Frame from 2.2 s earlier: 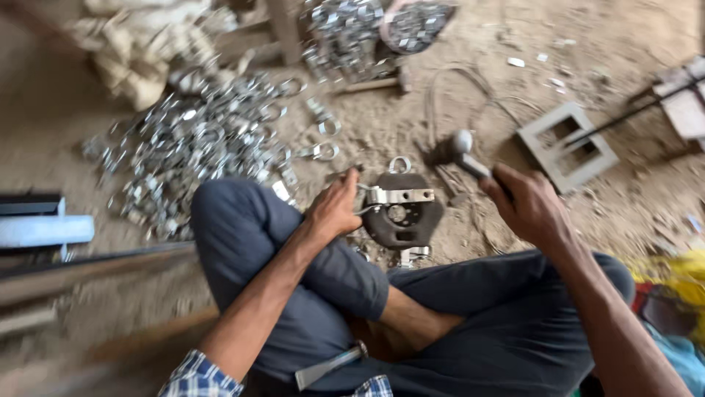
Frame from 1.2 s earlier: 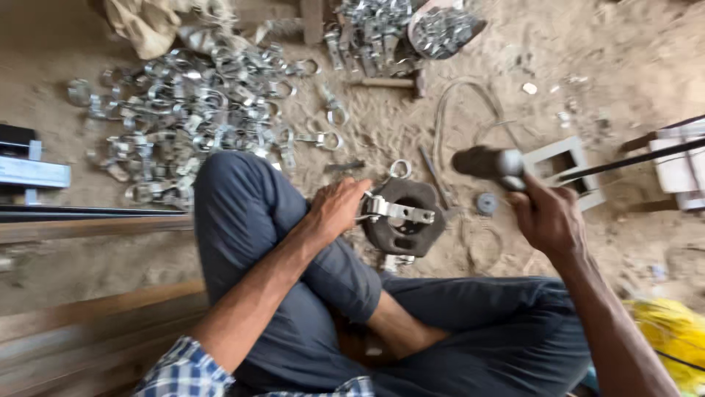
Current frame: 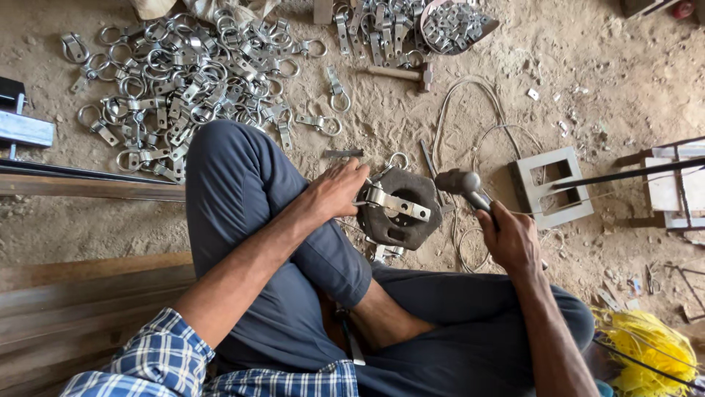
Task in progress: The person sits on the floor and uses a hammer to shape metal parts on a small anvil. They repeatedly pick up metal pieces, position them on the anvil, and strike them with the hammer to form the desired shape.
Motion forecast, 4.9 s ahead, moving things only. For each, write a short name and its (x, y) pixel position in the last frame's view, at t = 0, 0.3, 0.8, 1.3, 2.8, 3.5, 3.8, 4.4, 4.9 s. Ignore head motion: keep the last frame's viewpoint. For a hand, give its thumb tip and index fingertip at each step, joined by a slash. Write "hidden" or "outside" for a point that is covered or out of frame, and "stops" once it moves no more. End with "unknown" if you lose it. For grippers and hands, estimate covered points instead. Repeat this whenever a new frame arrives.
steel-handled hammer: (474, 196) (446, 216) (443, 214) (456, 213) (519, 211) (516, 204) (452, 232) (477, 223) (525, 197)
left hand: (351, 210)/(361, 169) (355, 208)/(362, 172) (360, 205)/(370, 168) (362, 200)/(369, 171) (358, 179)/(366, 172) (355, 176)/(365, 171) (356, 175)/(362, 172) (354, 194)/(371, 178) (357, 177)/(354, 176)
right hand: (482, 210)/(490, 216) (461, 223)/(468, 225) (464, 225)/(466, 222) (473, 223)/(477, 218) (521, 215)/(532, 224) (521, 203)/(516, 193) (459, 243)/(473, 239) (477, 231)/(497, 228) (524, 213)/(525, 221)

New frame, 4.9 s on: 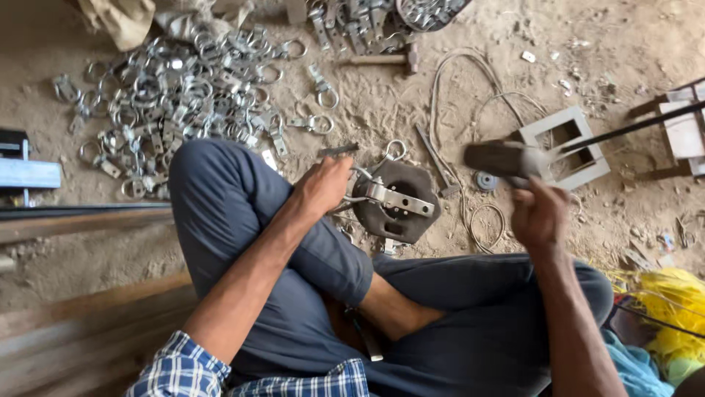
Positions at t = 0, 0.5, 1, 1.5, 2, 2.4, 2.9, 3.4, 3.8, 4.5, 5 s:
steel-handled hammer: (518, 169) (466, 188) (464, 187) (500, 177) (453, 253) (459, 239) (416, 235) (426, 233) (426, 195) (410, 194) (403, 188)
metal ring with strap bracket: (377, 192) (378, 192) (371, 196) (376, 187) (366, 123) (365, 123) (379, 151) (371, 184) (363, 179) (369, 187) (374, 188)
left hand: (345, 171)/(343, 171) (345, 171)/(345, 171) (341, 172)/(344, 167) (375, 204)/(372, 157) (367, 139)/(348, 124) (360, 138)/(364, 136) (376, 159)/(371, 156) (378, 185)/(360, 177) (365, 180)/(349, 175) (370, 213)/(354, 157) (376, 214)/(351, 161)
right hand: (519, 186)/(521, 193) (478, 201)/(486, 197) (473, 200)/(482, 199) (506, 171)/(498, 183) (457, 245)/(461, 252) (461, 244)/(452, 249) (413, 248)/(416, 263) (422, 255)/(429, 263) (418, 226)/(425, 228) (409, 223)/(418, 201) (398, 222)/(406, 188)

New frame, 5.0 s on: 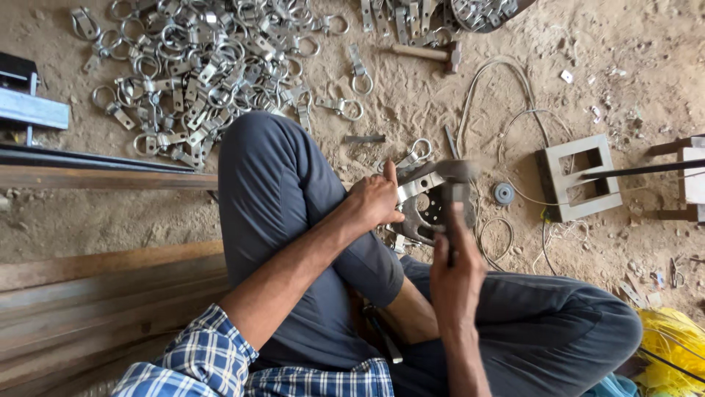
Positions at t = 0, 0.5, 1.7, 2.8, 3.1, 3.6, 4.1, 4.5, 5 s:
steel-handled hammer: (453, 201) (446, 204) (475, 209) (452, 220) (480, 249) (481, 245) (480, 224) (471, 223) (481, 239)
metal ring with strap bracket: (401, 193) (399, 194) (392, 181) (386, 181) (398, 187) (406, 196) (403, 198) (407, 202) (409, 207)
left hand: (399, 219)/(382, 161) (398, 223)/(380, 162) (369, 187)/(382, 149) (371, 190)/(380, 152) (391, 201)/(392, 174) (408, 201)/(385, 170) (414, 209)/(379, 150) (410, 210)/(375, 154) (412, 216)/(380, 162)
right hand: (441, 234)/(456, 201) (438, 236)/(449, 199) (461, 233)/(480, 205) (445, 247)/(458, 217) (469, 272)/(484, 245) (467, 271)/(486, 242) (464, 245)/(481, 215) (454, 245)/(472, 212) (466, 261)/(485, 231)

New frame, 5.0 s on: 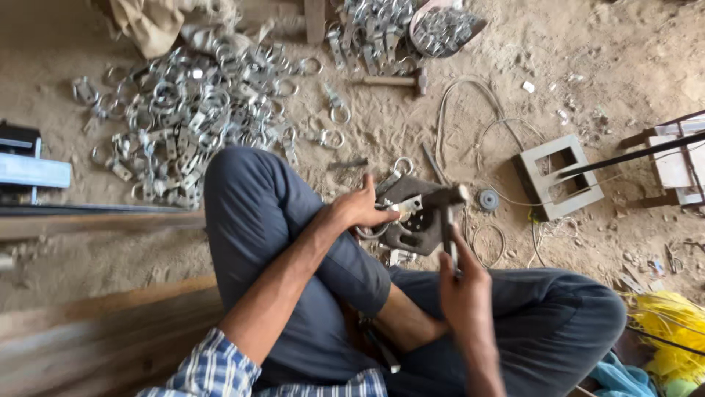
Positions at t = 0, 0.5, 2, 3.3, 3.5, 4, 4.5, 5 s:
steel-handled hammer: (448, 226) (517, 245) (472, 223) (434, 254) stops
metal ring with strap bracket: (393, 211) (396, 183) (368, 154) (400, 197) (403, 196) (416, 198) (411, 207) (413, 199)
small flat metal strip piece: hidden hidden hidden (429, 194) (429, 192) (446, 197) (439, 208) (440, 199)
left hand: (396, 219)/(361, 172) (400, 203)/(397, 186) (371, 168)/(372, 152) (416, 201)/(393, 207) (418, 198)/(394, 207) (427, 192)/(412, 191) (417, 187)/(409, 203) (421, 189)/(405, 197)
right hand: (442, 250)/(455, 219) (511, 248)/(519, 233) (456, 249)/(461, 242) (433, 200)/(434, 189) (432, 198)/(434, 190) (452, 194)/(449, 201) (451, 197)/(443, 232) (443, 196)/(443, 207)

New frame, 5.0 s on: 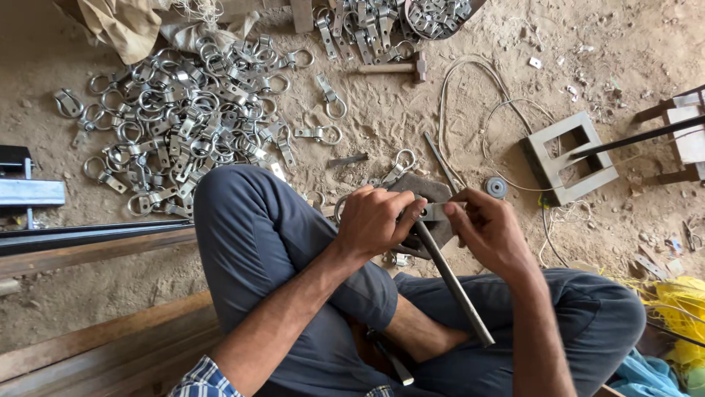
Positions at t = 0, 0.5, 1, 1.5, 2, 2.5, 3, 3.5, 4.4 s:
metal ring with strap bracket: (419, 212) (412, 204) (424, 214) (420, 229) (424, 228) (421, 212) (424, 211) (430, 225) (388, 167)
small flat metal strip piece: (447, 211) (445, 202) (458, 217) (453, 233) (453, 232) (454, 214) (455, 213) (463, 230) (493, 225)
left hand: (427, 204)/(410, 209) (430, 211)/(408, 206) (439, 222)/(416, 211) (429, 218)/(419, 216) (433, 219)/(419, 212) (439, 222)/(415, 217) (443, 221)/(420, 214) (449, 238)/(421, 228) (401, 164)/(384, 174)
right hand: (450, 208)/(451, 217) (446, 207)/(448, 196) (469, 215)/(467, 223) (465, 225)/(461, 262) (460, 223)/(458, 261) (450, 217)/(452, 223) (459, 211)/(460, 222) (461, 232)/(463, 240) (494, 229)/(483, 228)

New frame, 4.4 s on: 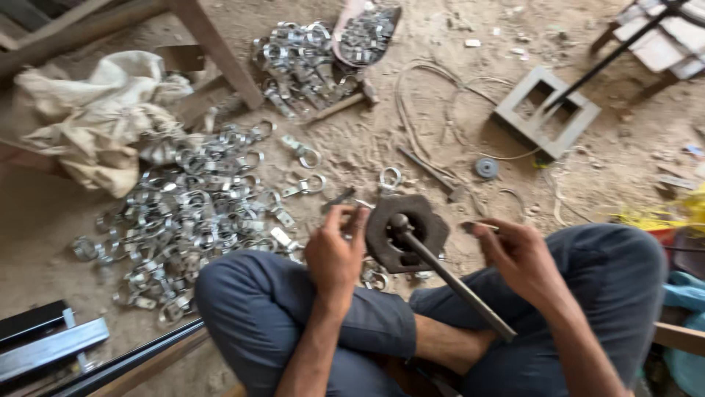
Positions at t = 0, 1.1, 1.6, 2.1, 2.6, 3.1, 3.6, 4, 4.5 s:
steel-handled hammer: (443, 271) (443, 271) (443, 271) (443, 271) (443, 271) (397, 267) (405, 266) (406, 267) (424, 257)
metal ring with strap bracket: (352, 212) hidden hidden (306, 208) (372, 231) (362, 258) (369, 280) (364, 321) (347, 245)
small flat metal strip piece: (477, 226) (665, 301) outside hidden hidden hidden hidden hidden hidden
right hand: (478, 230)/(470, 231) (657, 308)/(668, 293) outside outside (613, 292)/(616, 284) (413, 295)/(417, 260) (421, 289)/(417, 257) (421, 288)/(418, 257) (435, 285)/(435, 249)

